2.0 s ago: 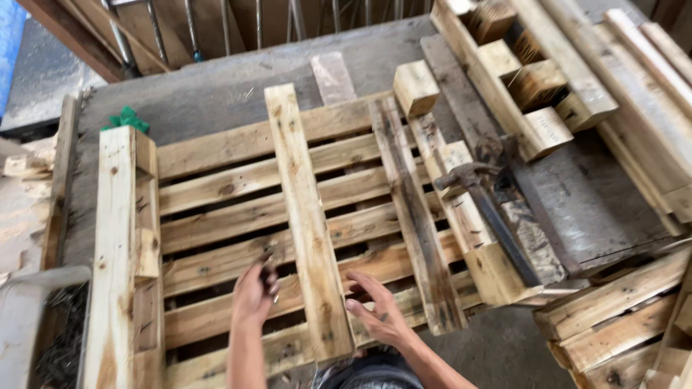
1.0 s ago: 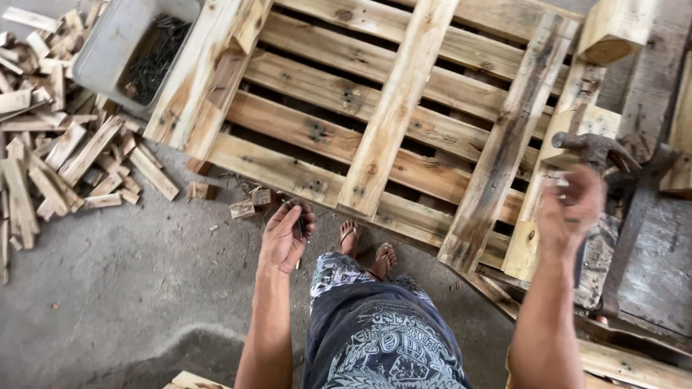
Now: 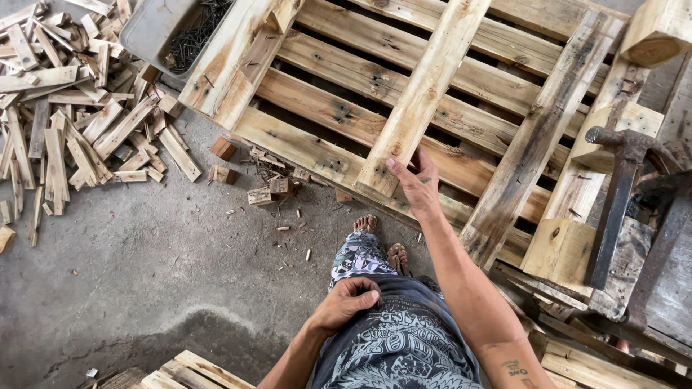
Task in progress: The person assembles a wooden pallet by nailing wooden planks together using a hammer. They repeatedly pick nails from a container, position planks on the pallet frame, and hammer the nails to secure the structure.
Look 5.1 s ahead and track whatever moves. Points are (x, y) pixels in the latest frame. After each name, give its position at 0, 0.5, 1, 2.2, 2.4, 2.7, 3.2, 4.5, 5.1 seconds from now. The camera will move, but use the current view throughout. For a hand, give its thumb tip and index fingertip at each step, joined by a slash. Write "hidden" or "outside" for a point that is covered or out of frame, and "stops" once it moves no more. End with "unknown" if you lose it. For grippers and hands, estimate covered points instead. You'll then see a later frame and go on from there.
claw hammer: (620, 189) (620, 189) (620, 189) (659, 176) (667, 229) (468, 225) (428, 209) (419, 259) (412, 283)
pale wooden plank: (430, 76) (430, 81) (435, 68) (435, 68) (435, 68) (435, 68) (435, 68) (429, 84) (421, 101)
handful of nails: (357, 292) (342, 251) (326, 205) (377, 174) (379, 178) (381, 181) hidden hidden hidden
single nail: hidden hidden hidden (393, 165) (395, 170) (395, 172) (389, 179) (384, 176) (384, 176)
left hand: (377, 294)/(380, 295) (360, 250)/(363, 255) (345, 198)/(349, 196) (390, 174)/(397, 166) (394, 178)/(400, 173) (397, 179)/(402, 174) (393, 185)/(397, 182) (392, 148)/(385, 148) (398, 151)/(383, 153)
right hand: (386, 164)/(409, 140) (381, 168)/(411, 141) (402, 167)/(426, 147) (638, 195)/(659, 198) (619, 220)/(636, 220) (447, 240)/(458, 230) (425, 231)/(443, 218) (408, 260)/(411, 250) (394, 291)/(404, 273)

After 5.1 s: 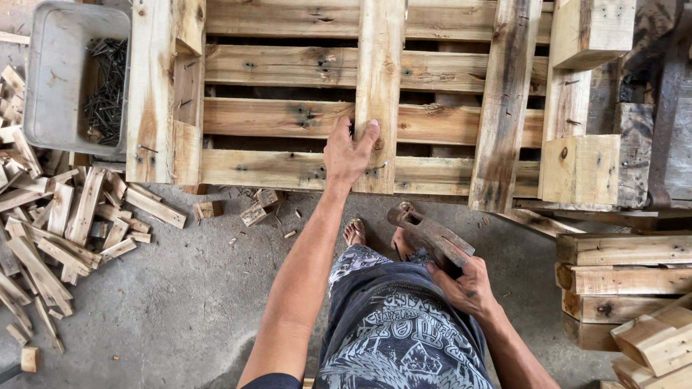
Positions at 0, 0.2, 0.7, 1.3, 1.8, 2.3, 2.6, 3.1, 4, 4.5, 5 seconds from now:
claw hammer: (443, 251) (443, 246) (645, 274) (616, 268) (586, 268) (652, 260) (493, 177) (482, 178) (436, 184) (443, 162) (478, 179)
pale wooden plank: (379, 65) (379, 63) (381, 52) (385, 45) (385, 43) (386, 35) (386, 24) (393, 29) (391, 22) (387, 21) (374, 22)
handful of nails: hidden hidden hidden hidden hidden hidden hidden (363, 124) (359, 120) (352, 122) (312, 148)
left hand: (375, 126)/(358, 130) (375, 127)/(355, 124) (383, 121)/(370, 118) (388, 122)/(377, 116) (386, 121)/(376, 117) (386, 123)/(373, 113) (385, 109)/(356, 99) (383, 118)/(361, 106) (376, 121)/(373, 110) (373, 119)/(368, 107) (299, 130)/(308, 131)
right hand: (428, 264)/(431, 244) (432, 264)/(436, 241) (568, 267)/(600, 227) (563, 235)/(536, 233) (649, 277)/(617, 248) outside/(691, 261) (474, 204)/(488, 203) (468, 205)/(480, 196) (443, 201)/(457, 196) (446, 188)/(454, 164) (468, 188)/(480, 187)

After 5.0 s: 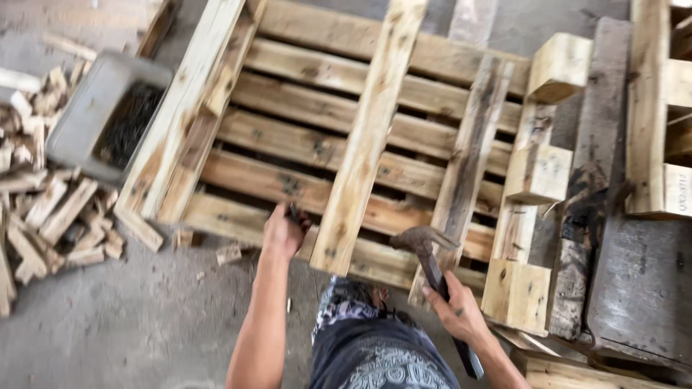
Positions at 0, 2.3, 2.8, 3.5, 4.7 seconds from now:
claw hammer: (436, 281) (445, 259) (451, 131) (429, 105) (457, 40)
pale wooden plank: (372, 128) (365, 146) (367, 142) (367, 141) (371, 137)
handful of nails: (295, 215) (373, 35) (375, 35) (376, 35) (399, 44)
left hand: (288, 197)/(295, 200) (379, 34)/(377, 41) (382, 33)/(378, 40) (381, 33)/(378, 40) (412, 36)/(409, 39)
right hand: (425, 287)/(437, 288) (437, 255)/(435, 263) (440, 135)/(435, 144) (424, 102)/(421, 110) (446, 53)/(455, 57)

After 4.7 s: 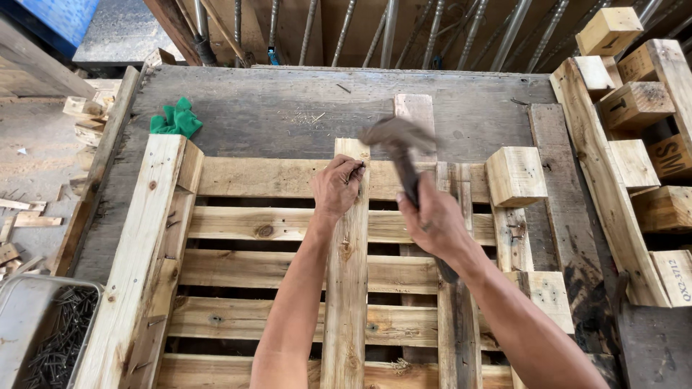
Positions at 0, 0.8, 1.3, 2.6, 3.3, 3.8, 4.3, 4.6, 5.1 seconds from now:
claw hammer: (411, 182) (438, 254) (485, 199) (555, 177) (417, 199) (411, 201) (412, 196) (549, 125) (404, 198)
handful of nails: (351, 175) (336, 142) (337, 138) (339, 133) (340, 133) (337, 132) (336, 131) (337, 132) (313, 150)
left hand: (363, 167)/(360, 168) (349, 139)/(344, 140) (349, 131)/(344, 135) (348, 125)/(347, 128) (346, 126)/(346, 134) (342, 117)/(342, 129) (339, 115)/(341, 127) (340, 118)/(342, 129) (323, 139)/(328, 148)
right hand: (404, 197)/(414, 196) (424, 258)/(430, 263) (466, 226)/(468, 218) (425, 179)/(427, 172) (407, 208)/(417, 207) (403, 208)/(415, 207) (402, 207)/(415, 205) (468, 173)/(468, 171) (398, 212)/(413, 208)

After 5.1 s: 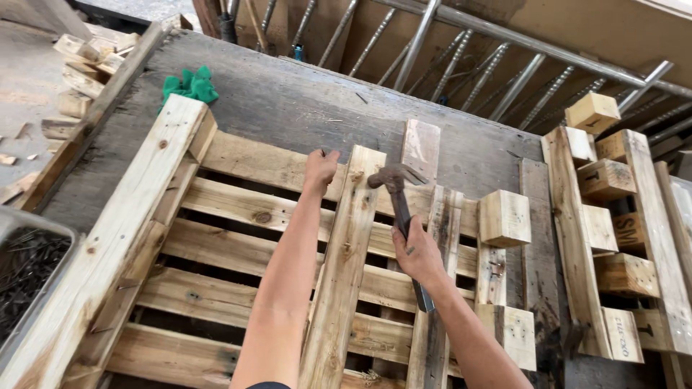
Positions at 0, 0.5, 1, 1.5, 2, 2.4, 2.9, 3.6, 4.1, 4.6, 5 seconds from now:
claw hammer: (402, 218) (402, 219) (403, 218) (423, 191) (409, 168) (399, 173) (403, 160) (404, 186) (400, 195) (398, 189) (581, 161)
handful of nails: (323, 153) (331, 151) (350, 152) (357, 155) (355, 160) (357, 159) hidden hidden hidden hidden hidden
left hand: (336, 145)/(338, 155) (337, 153)/(334, 147) (362, 156)/(362, 155) (358, 149)/(362, 150) (363, 156)/(364, 149) (368, 153)/(364, 147) (358, 197)/(343, 184) (350, 191)/(344, 182) (348, 200)/(343, 191) stops
right hand: (394, 230)/(408, 229) (392, 229)/(404, 235) (391, 227)/(402, 232) (411, 195)/(415, 206) (398, 177)/(406, 181) (390, 178)/(400, 182) (405, 164)/(416, 166) (393, 190)/(405, 191) (387, 200)/(399, 204) (393, 186)/(404, 184) (552, 156)/(532, 146)

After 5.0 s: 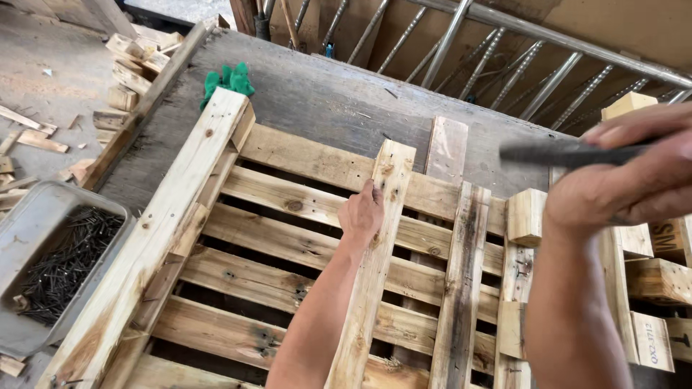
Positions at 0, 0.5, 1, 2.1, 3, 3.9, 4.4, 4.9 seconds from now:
claw hammer: (627, 153) (576, 131) (501, 151) (408, 274) (438, 295) (465, 303) (434, 311) (431, 308)
pale wooden plank: (371, 265) (372, 263) (372, 262) (360, 290) stops
handful of nails: hidden hidden hidden (300, 277) (356, 262) (325, 282) (307, 294) (345, 277)
left hand: (378, 191)/(372, 185) (377, 188)/(373, 188) (377, 186)/(370, 177) (297, 256)/(302, 253) (370, 260)/(369, 255) (373, 264)/(368, 245) (301, 267)/(309, 263) (350, 272)/(346, 267)
right hand: (598, 148)/(575, 138) (538, 154)/(529, 147) (487, 175)/(489, 179) (401, 299)/(418, 298) (426, 319)/(428, 322) (453, 339)/(461, 345) (428, 333)/(434, 326) (427, 326)/(436, 320)

